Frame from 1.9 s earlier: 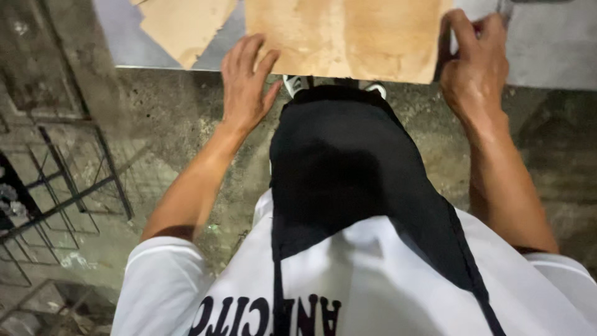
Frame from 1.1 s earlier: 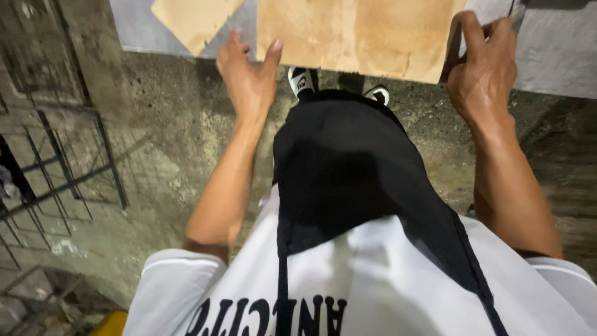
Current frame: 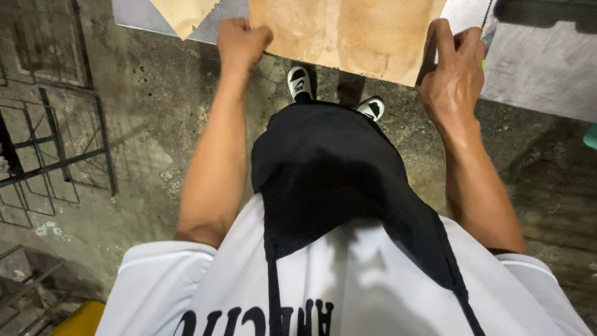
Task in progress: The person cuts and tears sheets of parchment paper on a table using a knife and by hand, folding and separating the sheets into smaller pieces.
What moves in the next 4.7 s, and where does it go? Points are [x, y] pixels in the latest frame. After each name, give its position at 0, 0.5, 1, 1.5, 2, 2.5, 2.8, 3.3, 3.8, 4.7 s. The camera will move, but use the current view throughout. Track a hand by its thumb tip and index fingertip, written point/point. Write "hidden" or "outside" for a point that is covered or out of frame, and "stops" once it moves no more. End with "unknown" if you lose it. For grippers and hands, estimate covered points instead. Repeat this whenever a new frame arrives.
large stack of brown parchment sheets: [343, 32] [348, 24] [361, 21] [368, 13] [372, 25] [365, 58] [362, 70] [358, 76] [367, 69] [373, 55]
left hand: [265, 33]/[256, 38] [248, 38]/outside [261, 5]/outside outside [275, 2]/outside [286, 55]/[286, 50] [286, 76]/[287, 65] [267, 78]/[282, 66] [268, 75]/[279, 66] [279, 54]/[278, 54]
right hand: [445, 64]/[436, 34] [449, 59]/[443, 30] [467, 68]/[460, 37] [445, 85]/[459, 44] [447, 76]/[461, 55] [454, 101]/[457, 72] [451, 108]/[443, 95] [433, 104]/[445, 92] [458, 109]/[451, 94] [464, 88]/[470, 89]

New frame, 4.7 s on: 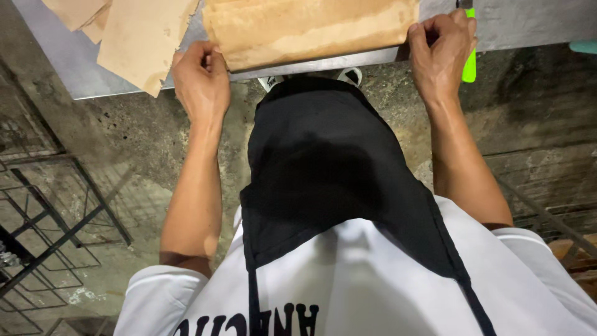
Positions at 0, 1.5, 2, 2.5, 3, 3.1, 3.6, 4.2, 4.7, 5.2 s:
large stack of brown parchment sheets: [312, 26] [315, 24] [315, 22] [312, 7] [309, 5] [303, 6] outside outside outside outside
knife with green handle: [468, 19] [468, 19] [468, 19] [468, 19] [468, 19] [468, 19] [468, 19] [485, 36] [500, 60] [497, 59]
left hand: [216, 53]/[216, 53] [230, 46]/[220, 52] [223, 38]/[218, 39] [327, 86]/[324, 39] [397, 64]/outside [377, 57]/outside [268, 46]/outside [282, 35]/outside [406, 1]/outside [410, 38]/[386, 3]
right hand: [417, 34]/[423, 34] [407, 30]/[420, 36] [406, 27]/[419, 35] [406, 27]/[417, 32] [407, 29]/[418, 32] [406, 27]/[417, 30] [341, 56]/outside [465, 48]/[496, 21] [475, 71]/[486, 48] [473, 71]/[477, 39]

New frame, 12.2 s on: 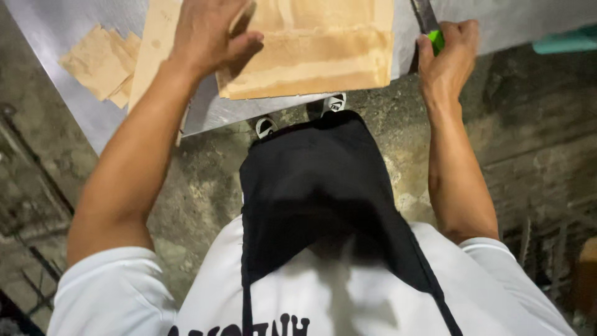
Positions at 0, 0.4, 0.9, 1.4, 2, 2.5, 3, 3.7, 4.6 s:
large stack of brown parchment sheets: [308, 28] [289, 39] [276, 50] outside stops
knife with green handle: [435, 37] outside stops
long strip of brown parchment sheets: hidden hidden hidden [346, 19] [284, 68] [269, 57] [263, 54] [265, 54] [257, 11]
left hand: [257, 38]/[248, 2] [285, 106]/[271, 80] [283, 106]/[268, 81] unknown
right hand: [421, 41]/[436, 26] [353, 69]/[366, 30] [364, 56]/[374, 33] [401, 21]/[402, 10] outside outside outside outside outside

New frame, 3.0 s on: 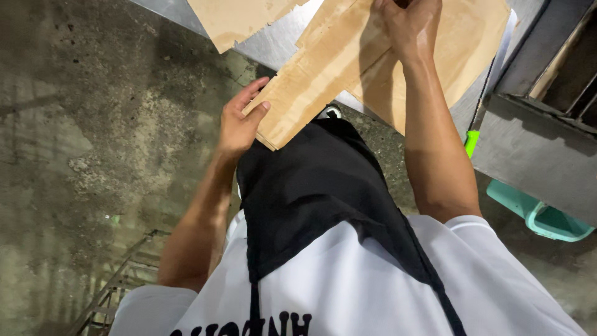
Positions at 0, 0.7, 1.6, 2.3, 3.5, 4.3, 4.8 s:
long strip of brown parchment sheets: [317, 71] [320, 73] [359, 46] [335, 63] [331, 61] [336, 58] [328, 63]
left hand: [266, 104]/[266, 79] [263, 94]/[265, 71] [280, 67]/[287, 46] [272, 91]/[269, 74] [268, 82]/[256, 61] [276, 80]/[265, 60] [265, 86]/[257, 70]
right hand: [388, 2]/[388, 4] [375, 16]/[383, 7] [428, 40]/[439, 27] [426, 12]/[433, 14] unknown

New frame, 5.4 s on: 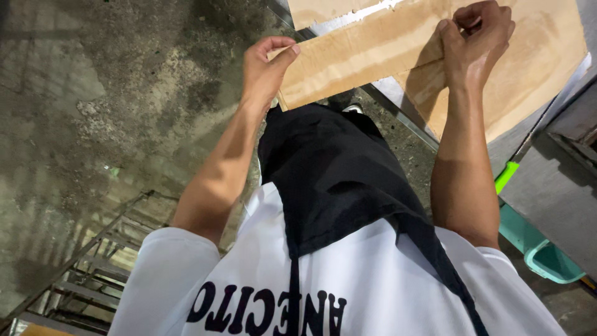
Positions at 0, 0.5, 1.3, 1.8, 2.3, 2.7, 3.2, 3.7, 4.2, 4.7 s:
long strip of brown parchment sheets: [366, 51] [361, 46] [380, 88] [382, 85] [386, 88] [389, 93] [385, 89] [388, 88] [385, 91] [391, 79]
left hand: [296, 48]/[293, 43] [299, 58]/[299, 56] [335, 90]/[337, 92] [337, 101]/[350, 95] [350, 100]/[347, 98] [352, 101]/[349, 98] [359, 99]/[352, 85] [378, 96]/[361, 102] [367, 106]/[357, 110] [376, 79]/[366, 83]
right hand: [452, 33]/[462, 25] [416, 74]/[431, 62] [369, 122]/[370, 111] [365, 126]/[363, 113] [375, 123]/[371, 120] [388, 121]/[387, 123] [385, 117]/[384, 119] [387, 117]/[399, 115] [383, 118]/[376, 119] [436, 138]/[436, 141]

